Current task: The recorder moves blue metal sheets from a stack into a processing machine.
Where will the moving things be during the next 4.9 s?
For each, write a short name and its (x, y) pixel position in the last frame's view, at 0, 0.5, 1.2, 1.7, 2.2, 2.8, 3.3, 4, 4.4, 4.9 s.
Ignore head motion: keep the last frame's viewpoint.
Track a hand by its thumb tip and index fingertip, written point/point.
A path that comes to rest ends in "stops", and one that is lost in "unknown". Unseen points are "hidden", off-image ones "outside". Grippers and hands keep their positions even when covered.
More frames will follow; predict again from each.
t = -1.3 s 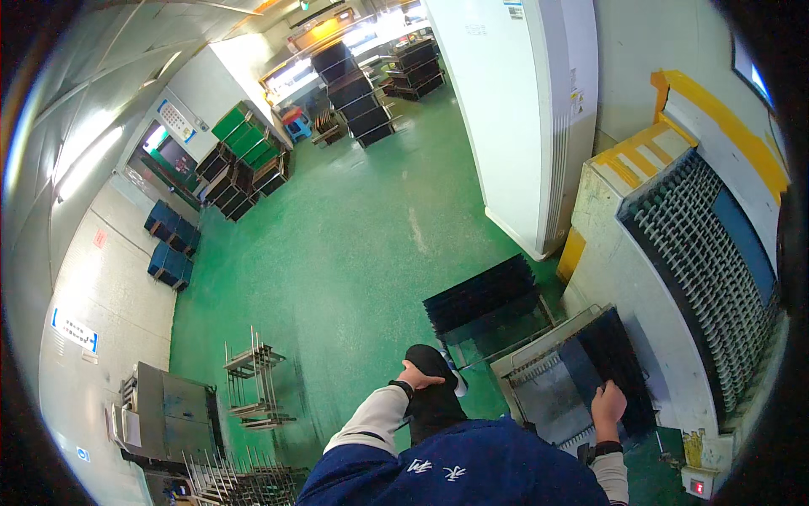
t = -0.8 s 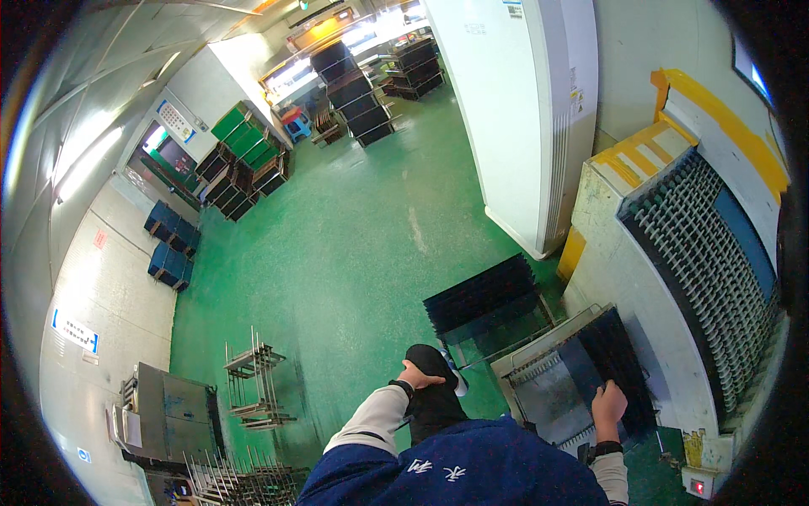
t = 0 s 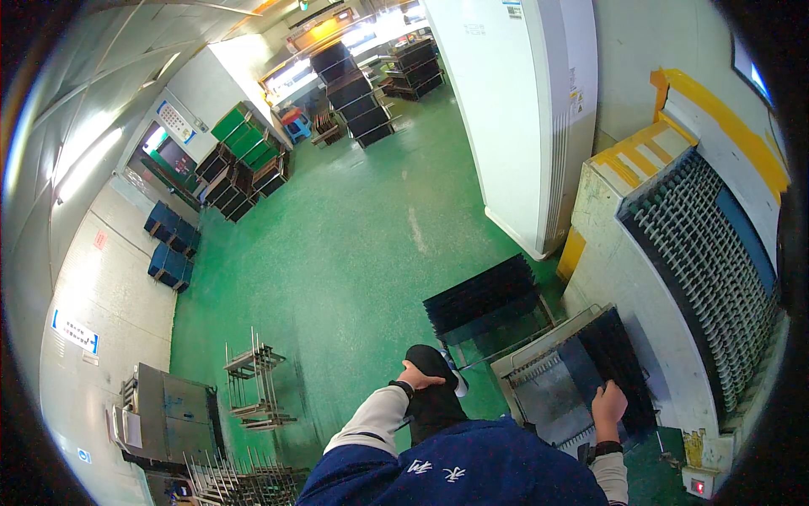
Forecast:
blue metal sheet: (590, 387) (587, 389) (672, 346) (729, 309) (738, 275) stops
right hand: (601, 390)/(609, 388) (601, 392)/(608, 390) (693, 372)/(694, 371) (712, 343)/(712, 339) (703, 325)/(693, 327) (599, 392)/(607, 377) (596, 394)/(605, 382) (602, 394)/(606, 396) stops

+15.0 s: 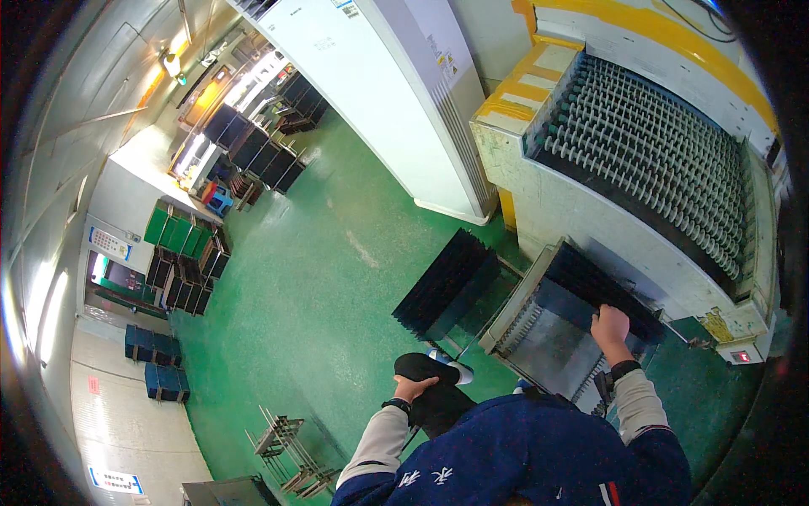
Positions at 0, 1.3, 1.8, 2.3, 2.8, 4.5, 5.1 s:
blue metal sheet: (585, 316) (585, 317) (585, 317) (585, 317) (585, 316) (599, 310) (661, 189)

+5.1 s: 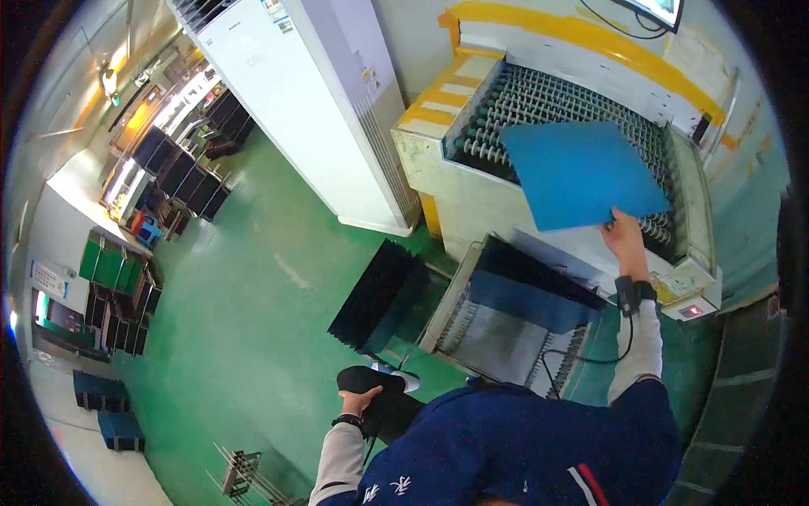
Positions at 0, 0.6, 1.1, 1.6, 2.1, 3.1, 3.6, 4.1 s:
blue metal sheet: (582, 172) (599, 121) stops
blue metal sheet: (527, 304) (527, 304) (527, 304) (527, 304) (523, 304) (554, 214) (576, 188) (574, 178)
right hand: (614, 214)/(613, 207) (600, 167)/(595, 163) (553, 275)/(552, 268) (532, 317)/(531, 290) (529, 313)/(530, 298) (621, 224)/(619, 222) (600, 236)/(596, 239) (590, 225)/(580, 230)

